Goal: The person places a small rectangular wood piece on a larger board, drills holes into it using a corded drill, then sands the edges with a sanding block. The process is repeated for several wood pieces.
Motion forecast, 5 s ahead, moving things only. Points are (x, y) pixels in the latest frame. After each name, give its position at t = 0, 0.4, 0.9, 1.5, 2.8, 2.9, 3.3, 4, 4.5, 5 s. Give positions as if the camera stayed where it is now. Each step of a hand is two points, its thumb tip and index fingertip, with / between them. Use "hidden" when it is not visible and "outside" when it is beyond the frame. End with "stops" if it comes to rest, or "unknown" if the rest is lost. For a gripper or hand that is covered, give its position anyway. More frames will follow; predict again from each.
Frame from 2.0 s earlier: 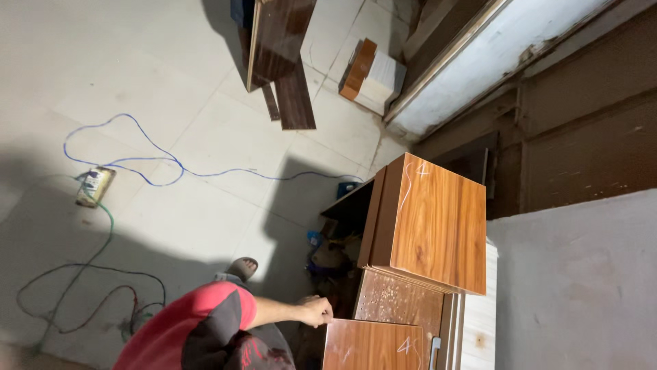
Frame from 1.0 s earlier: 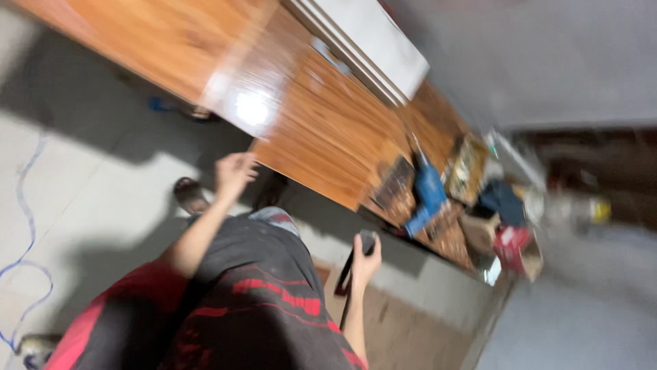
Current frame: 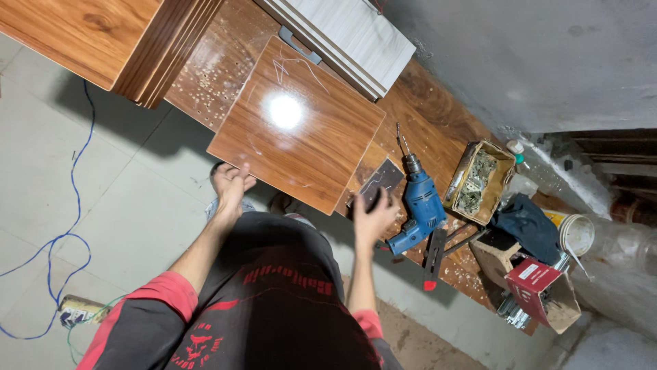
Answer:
wood-grain board marked 4: (296, 125) (297, 124) (317, 152) (321, 120) stops
small dark rectangular wood block: (380, 185) (370, 185) (352, 206) (303, 170) (307, 111) (307, 111) (288, 121) (277, 138) (270, 148) (269, 147)
left hand: (247, 166)/(238, 162) (225, 165)/(219, 139) (245, 172)/(243, 146) (240, 153)/(237, 137) (258, 145)/(251, 118) (263, 127)/(257, 100) (251, 118)/(253, 98) (237, 147)/(238, 123) (241, 149)/(237, 130) (239, 148)/(235, 130)
right hand: (366, 198)/(389, 191) (356, 197)/(381, 188) (342, 219)/(364, 209) (302, 196)/(322, 172) (306, 161)/(323, 148) (322, 146)/(344, 132) (314, 154)/(338, 136) (289, 180)/(310, 160) (283, 179)/(306, 148) (285, 177)/(303, 146)

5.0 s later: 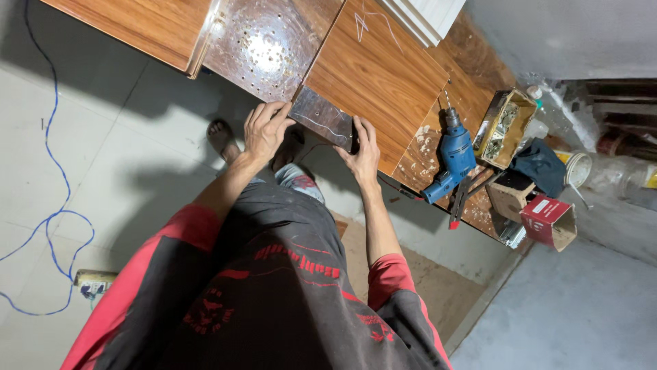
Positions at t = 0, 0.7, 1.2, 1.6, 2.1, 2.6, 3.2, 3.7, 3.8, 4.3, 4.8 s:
small dark rectangular wood block: (323, 119) (328, 119) (308, 125) (307, 131) (329, 123) (325, 119) (315, 128) (309, 128) (308, 127) (305, 124) (302, 121)
blue corded drill: (456, 151) (456, 151) (456, 151) (456, 151) (459, 152) (451, 157) (492, 197) (412, 180) (409, 178) (392, 168) (390, 167)
left hand: (292, 121)/(289, 103) (316, 133)/(324, 126) (309, 144)/(312, 141) (307, 146)/(311, 143) (310, 144)/(320, 131) (312, 140)/(316, 131) (314, 149)/(315, 138) stops
right hand: (336, 148)/(357, 115) (334, 147)/(357, 114) (307, 121)/(295, 103) (311, 120)/(302, 108) (438, 179)/(466, 180) (433, 179)/(451, 176) (472, 241)/(469, 213) (432, 223)/(426, 195) (429, 221)/(422, 190) (421, 203)/(404, 155) (420, 199)/(401, 153)

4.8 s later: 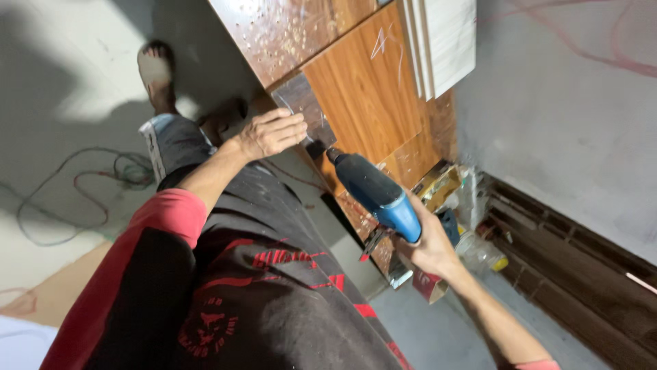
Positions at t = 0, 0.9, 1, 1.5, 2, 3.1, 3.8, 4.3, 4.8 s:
small dark rectangular wood block: (306, 111) (306, 119) (306, 122) (309, 106) (367, 48) (348, 62) stops
blue corded drill: (378, 195) (371, 167) (365, 169) (369, 169) (413, 211) (389, 186) (388, 177) (391, 185) (378, 194)
left hand: (292, 135)/(302, 132) (295, 141)/(310, 138) (296, 144)/(311, 141) (298, 144)/(311, 138) (329, 84)/(332, 67) (417, 202)/(416, 190) (415, 193)/(411, 189) (414, 186)/(409, 183) (324, 133)/(323, 109)
right hand: (398, 239)/(396, 187) (391, 224)/(388, 171) (390, 223)/(387, 168) (390, 221)/(391, 164) (402, 252)/(408, 219) (384, 232)/(390, 200) (390, 227)/(394, 186) (394, 224)/(394, 188) (392, 228)/(389, 180)

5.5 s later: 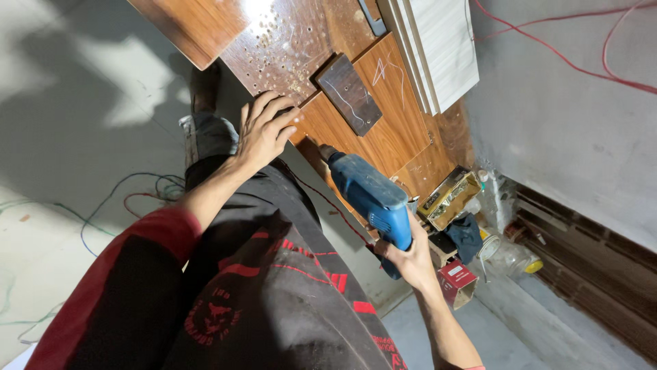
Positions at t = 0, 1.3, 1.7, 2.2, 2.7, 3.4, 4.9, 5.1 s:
wood-grain board marked 4: (370, 118) (370, 118) (370, 118) (370, 118) (370, 118) (370, 118) (348, 99) (309, 103)
small dark rectangular wood block: (348, 95) (348, 95) (348, 95) (348, 95) (348, 95) (475, 202) (491, 194) (491, 194)
blue corded drill: (372, 197) (367, 200) (364, 199) (366, 212) (446, 222) (418, 256) (441, 271) (441, 271)
left hand: (293, 132)/(295, 113) (398, 211)/(395, 208) (393, 211)/(390, 207) (353, 171)/(358, 164) (360, 123)/(384, 90) (447, 190)/(466, 173) (284, 81)/(280, 64) (282, 113)/(285, 94)
right hand: (380, 247)/(383, 209) (382, 248)/(387, 224) (379, 245)/(382, 217) (380, 247)/(380, 201) (422, 272)/(428, 243) (380, 250)/(374, 236) (352, 194)/(348, 189) (320, 245)/(321, 241)

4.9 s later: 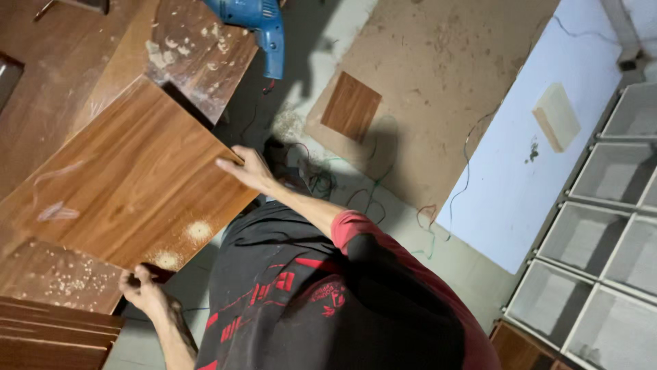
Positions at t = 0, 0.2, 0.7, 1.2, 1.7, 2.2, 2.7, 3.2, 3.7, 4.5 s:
wood-grain board marked 4: (133, 180) (128, 263) (329, 205) (344, 167) (321, 115) stops
wood-grain board marked 4 with knot: (125, 346) (125, 346) (125, 346) (125, 346) (125, 346) (125, 346) outside outside outside (105, 154)
left hand: (139, 262)/(130, 265) (157, 270)/(142, 272) (250, 274)/(235, 264) (246, 291)/(224, 287) (267, 258)/(250, 254) (86, 345)/(68, 352) outside outside outside (28, 192)/(16, 189)
right hand: (220, 162)/(223, 155) (268, 211)/(274, 195) (353, 220)/(350, 218) (348, 187)/(346, 187) (304, 183)/(300, 180) (189, 223)/(177, 215) (51, 323)/(31, 298) outside outside (195, 134)/(185, 113)

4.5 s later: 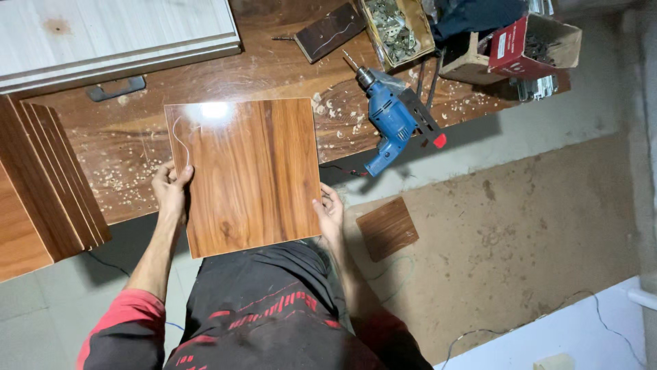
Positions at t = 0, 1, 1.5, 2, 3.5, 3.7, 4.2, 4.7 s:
wood-grain board marked 4 with knot: (248, 175) (236, 161) (231, 139) (230, 159) (215, 185) (208, 173) (203, 157) (203, 157)
metal try square with red tip: (419, 113) (419, 113) (410, 94) (408, 96) hidden (308, 191) (300, 191) (315, 215)
left hand: (189, 168)/(184, 160) (205, 188)/(173, 174) (190, 233)/(172, 226) (197, 236)/(192, 235) unknown
right hand: (313, 200)/(318, 183) (390, 122)/(392, 114) (400, 95)/(408, 73) (422, 82)/(423, 75) (235, 291)/(251, 288) (261, 269)/(282, 270) (293, 238)/(311, 240) (295, 240)/(323, 245)

